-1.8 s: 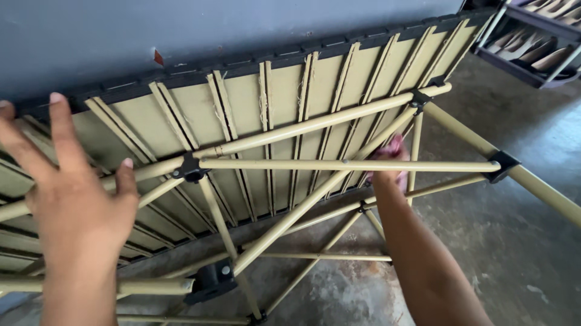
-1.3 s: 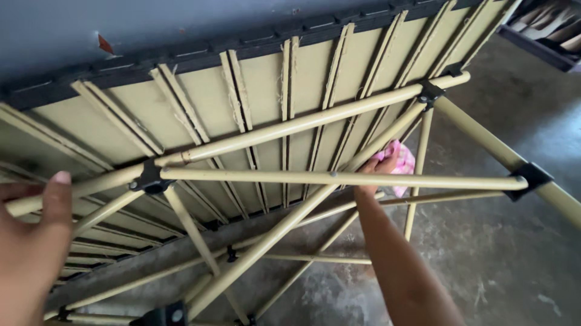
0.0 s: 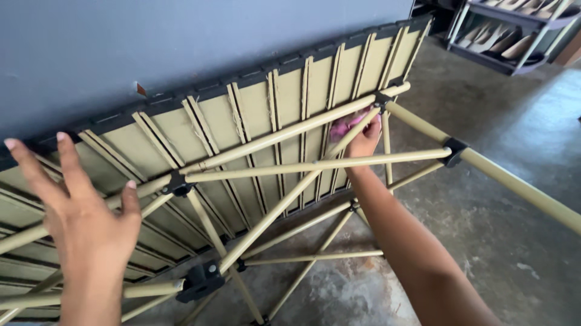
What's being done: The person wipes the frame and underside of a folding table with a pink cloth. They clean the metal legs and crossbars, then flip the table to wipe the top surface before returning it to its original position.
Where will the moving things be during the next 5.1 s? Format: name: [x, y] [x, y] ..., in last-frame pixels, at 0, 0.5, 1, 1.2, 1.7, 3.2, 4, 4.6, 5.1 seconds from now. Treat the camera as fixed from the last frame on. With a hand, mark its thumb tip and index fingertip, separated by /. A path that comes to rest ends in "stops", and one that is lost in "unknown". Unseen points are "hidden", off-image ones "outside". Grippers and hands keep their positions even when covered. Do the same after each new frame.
pink checkered cloth: [352, 125] [349, 130] [344, 162] [333, 177] [350, 136] [320, 129] [317, 152] [305, 145] [310, 182]
left hand: [129, 189]/[58, 137] [226, 195]/[227, 156] [227, 196]/[223, 162] [225, 196]/[220, 161] [236, 190]/[233, 156] [231, 194]/[228, 159] [232, 192]/[227, 156] [230, 196]/[229, 155] [235, 196]/[232, 154]
right hand: [355, 117]/[361, 114] [350, 126]/[354, 122] [337, 157]/[343, 155] [335, 160]/[337, 161] [337, 138]/[338, 130] [317, 134]/[317, 134] [318, 148]/[317, 144] [300, 149]/[312, 144] [301, 181]/[307, 176]

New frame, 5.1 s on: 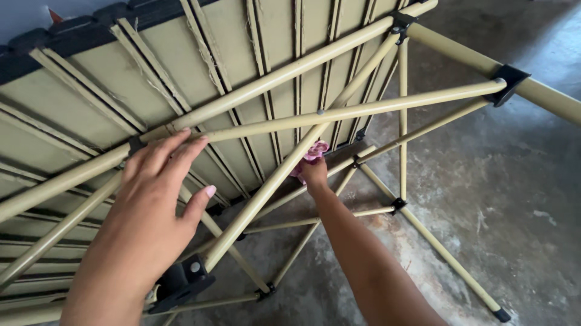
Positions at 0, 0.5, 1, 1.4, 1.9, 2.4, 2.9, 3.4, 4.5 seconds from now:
pink checkered cloth: [310, 158] [282, 122] [265, 116] [273, 134] [280, 103] [282, 164] [264, 158] [247, 115] [236, 151]
left hand: [212, 191]/[203, 134] [207, 191]/[198, 140] [205, 190]/[197, 140] [205, 191]/[197, 139] [210, 191]/[198, 140] [209, 187]/[197, 139] [211, 190]/[201, 137] [205, 190]/[198, 139] [199, 192]/[192, 142]
right hand: [300, 157]/[306, 151] [281, 134]/[290, 121] [257, 133]/[272, 113] [273, 156]/[272, 134] [261, 116]/[296, 91] [267, 166]/[276, 155] [262, 166]/[266, 157] [234, 139]/[241, 123] [235, 166]/[240, 145]

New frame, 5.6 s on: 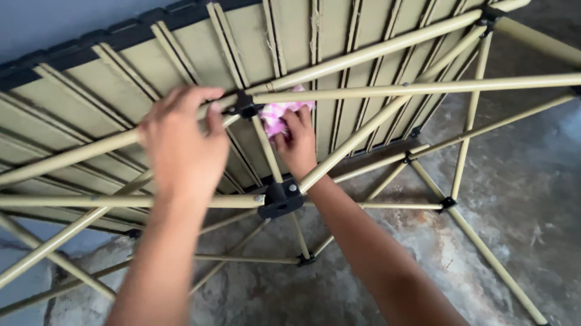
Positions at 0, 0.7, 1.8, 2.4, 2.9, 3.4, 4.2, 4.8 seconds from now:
pink checkered cloth: [284, 110] [294, 171] [249, 229] [237, 126] [271, 196] [262, 177] [241, 143] [231, 164]
left hand: [212, 111]/[217, 97] [148, 153]/[136, 125] [135, 141]/[140, 137] [139, 170]/[140, 156] [131, 179]/[141, 164] [91, 181]/[99, 156] [18, 191]/[17, 179] [10, 192]/[10, 181]
right hand: [280, 132]/[280, 115] [281, 169]/[278, 166] [259, 234]/[260, 228] [212, 141]/[233, 119] [259, 195]/[271, 186] [271, 169]/[278, 160] [247, 139]/[250, 122] [227, 161]/[229, 151]

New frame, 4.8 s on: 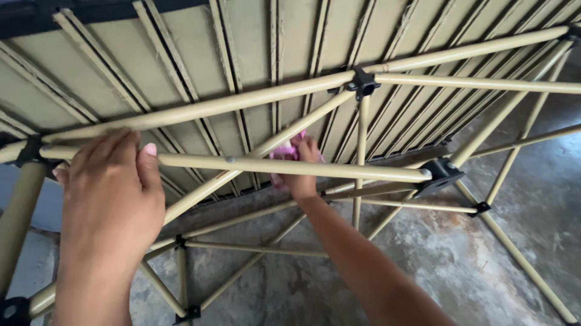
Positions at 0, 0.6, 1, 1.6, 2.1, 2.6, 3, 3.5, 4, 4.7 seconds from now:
pink checkered cloth: [290, 154] [279, 173] [256, 127] [259, 190] [244, 151] [240, 135] [269, 207] [213, 135] [265, 204] [146, 167]
left hand: [148, 149]/[134, 139] [146, 148]/[131, 138] [142, 154]/[126, 142] [147, 149]/[128, 141] [146, 152]/[126, 147] [147, 153]/[130, 145] [154, 151]/[140, 148] [149, 156]/[136, 150] [158, 151]/[139, 148] [179, 189]/[161, 165]
right hand: [287, 151]/[289, 141] [293, 162]/[297, 155] [249, 144]/[258, 127] [268, 185]/[268, 170] [250, 162]/[259, 152] [232, 154]/[231, 134] [251, 204]/[244, 191] [191, 145]/[185, 153] [228, 203]/[227, 192] [177, 188]/[162, 166]

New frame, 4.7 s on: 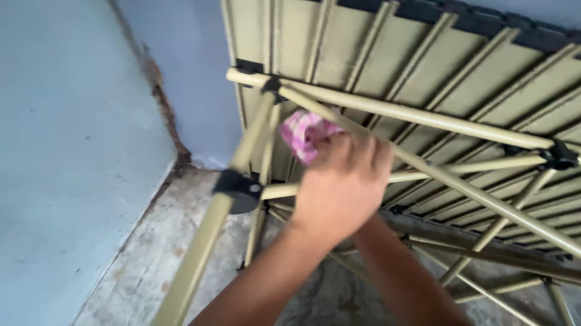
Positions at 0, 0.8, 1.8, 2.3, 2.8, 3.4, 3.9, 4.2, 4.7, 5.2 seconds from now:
pink checkered cloth: [307, 134] [322, 194] [293, 115] [271, 114] [246, 112] [314, 196] [413, 287] outside outside outside
left hand: [375, 169]/[375, 143] [264, 149]/[261, 134] [265, 150]/[258, 140] [267, 150]/[261, 144] [271, 150]/[264, 146] [273, 154]/[261, 133] [269, 179]/[257, 148] [290, 192]/[260, 159] [392, 199]/[390, 176] [400, 166]/[413, 148]
right hand: [318, 162]/[320, 140] [300, 184]/[299, 186] [295, 140]/[292, 121] [265, 184]/[266, 171] [260, 139]/[250, 118] [319, 197]/[321, 187] [442, 291]/[434, 274] outside [576, 258]/outside outside

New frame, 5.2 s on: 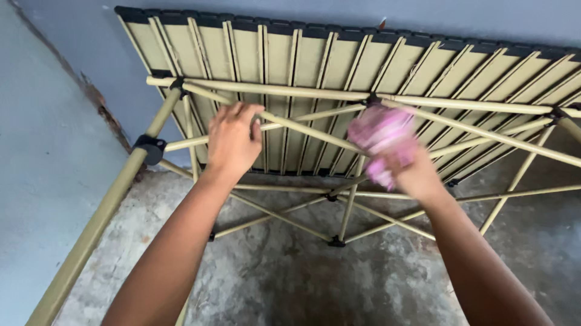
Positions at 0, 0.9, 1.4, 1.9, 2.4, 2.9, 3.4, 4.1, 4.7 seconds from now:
pink checkered cloth: [381, 140] [360, 100] [355, 99] [202, 99] [300, 202] [381, 169] [377, 182] [381, 146] [350, 232]
left hand: [254, 123]/[259, 111] [254, 120]/[247, 117] [249, 126]/[246, 117] [236, 158]/[246, 133] [239, 158]/[246, 135] [296, 176]/[309, 158] [382, 174]/[381, 157] [377, 175]/[375, 166] [377, 172]/[377, 164]
right hand: [391, 146]/[384, 139] [369, 119]/[355, 94] [368, 110]/[349, 90] [231, 113]/[204, 93] [315, 203]/[312, 184] [374, 183]/[377, 166] [362, 182]/[364, 172] [360, 170]/[360, 163] [337, 228]/[341, 227]

